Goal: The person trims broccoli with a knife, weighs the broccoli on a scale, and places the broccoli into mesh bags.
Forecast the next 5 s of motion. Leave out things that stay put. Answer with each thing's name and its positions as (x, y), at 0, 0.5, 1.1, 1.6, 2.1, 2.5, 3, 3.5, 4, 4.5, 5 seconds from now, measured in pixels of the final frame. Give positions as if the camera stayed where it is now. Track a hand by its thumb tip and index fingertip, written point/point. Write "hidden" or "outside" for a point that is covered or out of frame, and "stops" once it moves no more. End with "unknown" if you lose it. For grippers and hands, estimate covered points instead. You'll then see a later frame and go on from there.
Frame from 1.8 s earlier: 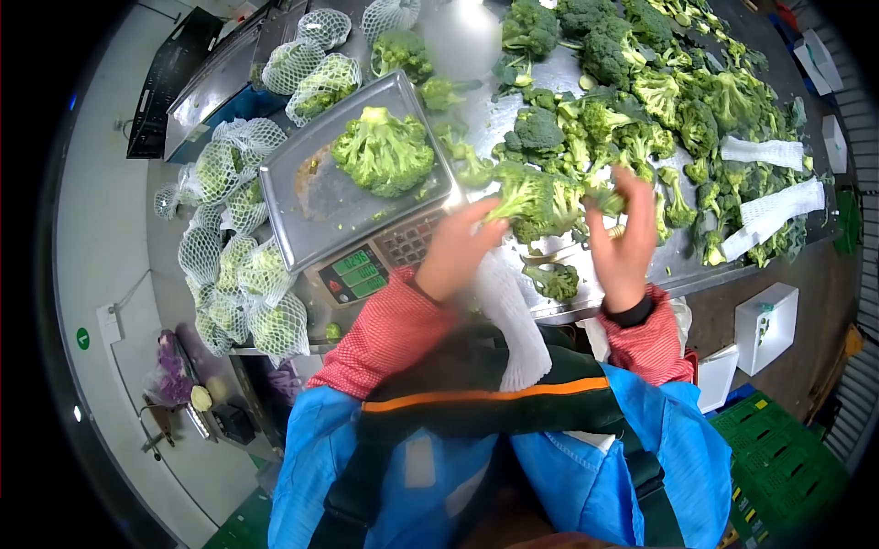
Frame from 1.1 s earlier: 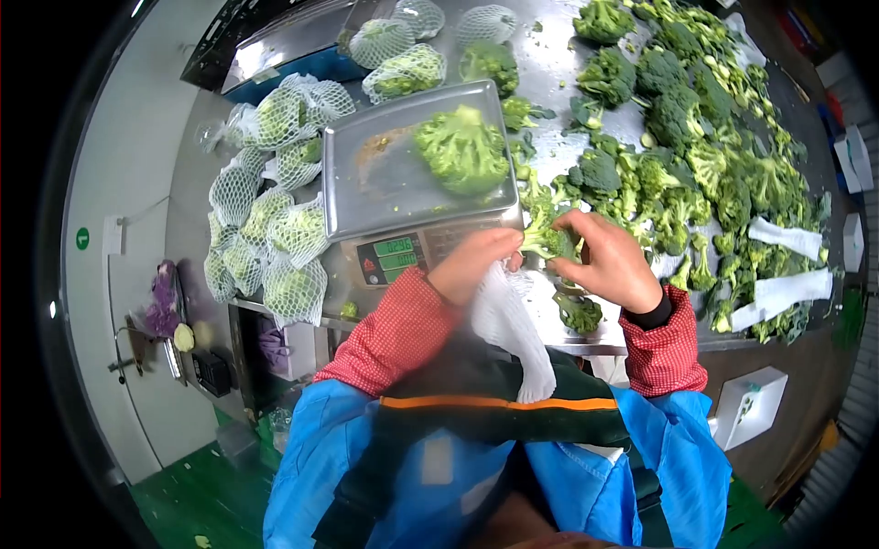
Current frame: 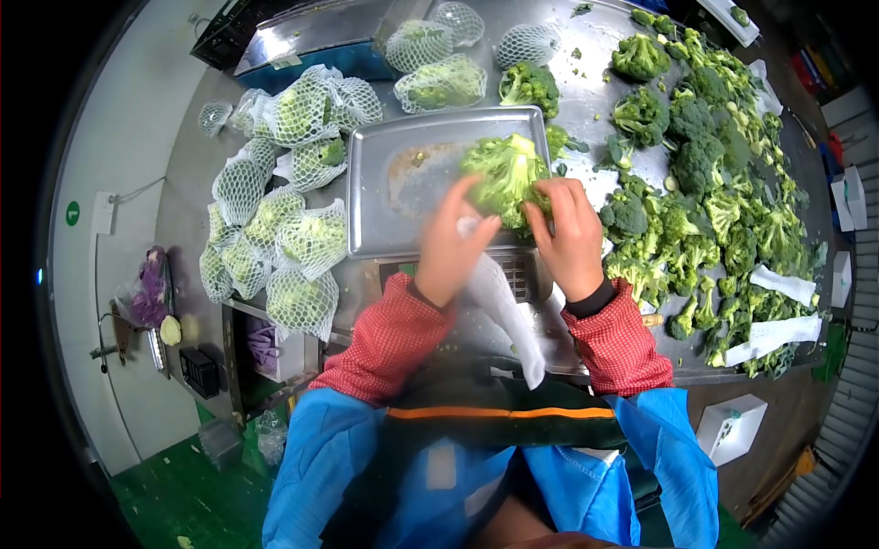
large pale broccoli head: (500, 165) (500, 165) (500, 165) (500, 165) (500, 165) (501, 261) (535, 343) (535, 358) (533, 251) (494, 191) (491, 177)
white foam mesh bag: (500, 305) (495, 313) (539, 371) (564, 292) (498, 172) (498, 243) (535, 324) (532, 346) (532, 245) (494, 194) (491, 184)
left hand: (492, 221)/(478, 180) (486, 227)/(463, 186) (538, 339)/(544, 326) (517, 302)/(523, 285) (440, 163)/(446, 168) (451, 194)/(483, 194) (500, 276)/(521, 271) (501, 290)/(533, 296) (472, 275)/(455, 227) (441, 178)/(444, 173) (486, 199)/(451, 151)
right hand: (530, 205)/(542, 188) (554, 209)/(564, 188) (591, 293)/(585, 289) (591, 260)/(575, 252) (555, 133)/(550, 151) (565, 217)/(549, 229) (614, 268)/(581, 273) (575, 348)/(537, 337) (588, 247)/(545, 250) (561, 207)/(549, 244) (504, 208)/(536, 175)

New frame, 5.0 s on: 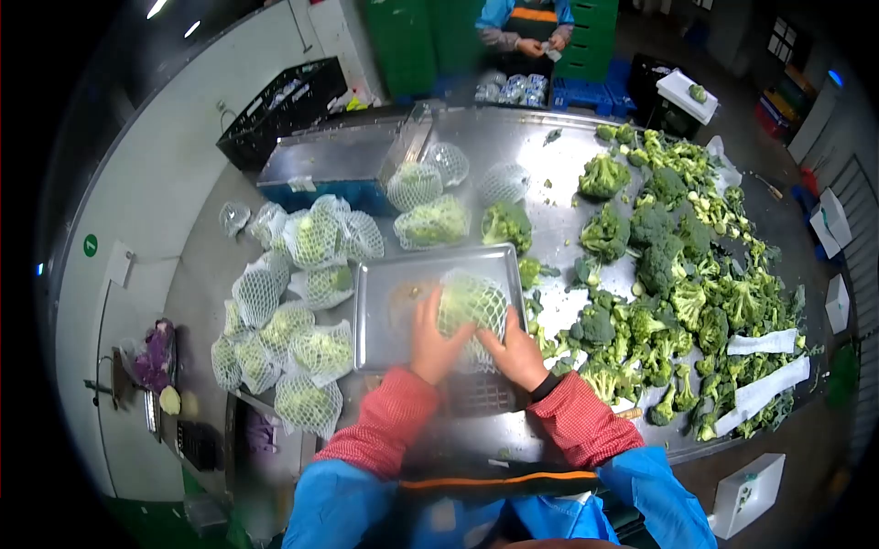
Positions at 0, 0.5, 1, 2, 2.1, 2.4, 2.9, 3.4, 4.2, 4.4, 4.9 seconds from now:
large pale broccoli head: (472, 307) (468, 313) (468, 308) (468, 308) (468, 308) (468, 308) (467, 307) (465, 305) (471, 172) (481, 172) (480, 175)
white foam mesh bag: (472, 313) (472, 318) (474, 315) (474, 315) (474, 315) (474, 315) (470, 312) (470, 308) (470, 173) (482, 173) (480, 176)
dark green broccoli head: (606, 233) (606, 233) (606, 233) (606, 233) (606, 233) (606, 233) (606, 233) (606, 233) (606, 233) (606, 233) (574, 259)
left hand: (467, 326)/(438, 288) (464, 329)/(433, 294) (463, 329)/(429, 296) (467, 326)/(435, 286) (468, 325)/(441, 283) (470, 322)/(448, 285) (470, 323)/(448, 284) (457, 324)/(445, 285) (478, 179)/(448, 160) (484, 183)/(458, 155) (530, 372)/(543, 359)
right hand: (482, 333)/(509, 304) (507, 362)/(532, 330) (497, 407)/(500, 391) (498, 407)/(496, 396) (498, 408)/(496, 397) (497, 407)/(496, 396) (496, 407)/(497, 398) (501, 408)/(501, 401) (570, 337)/(571, 330) (600, 255)/(630, 231) (599, 260)/(599, 260)

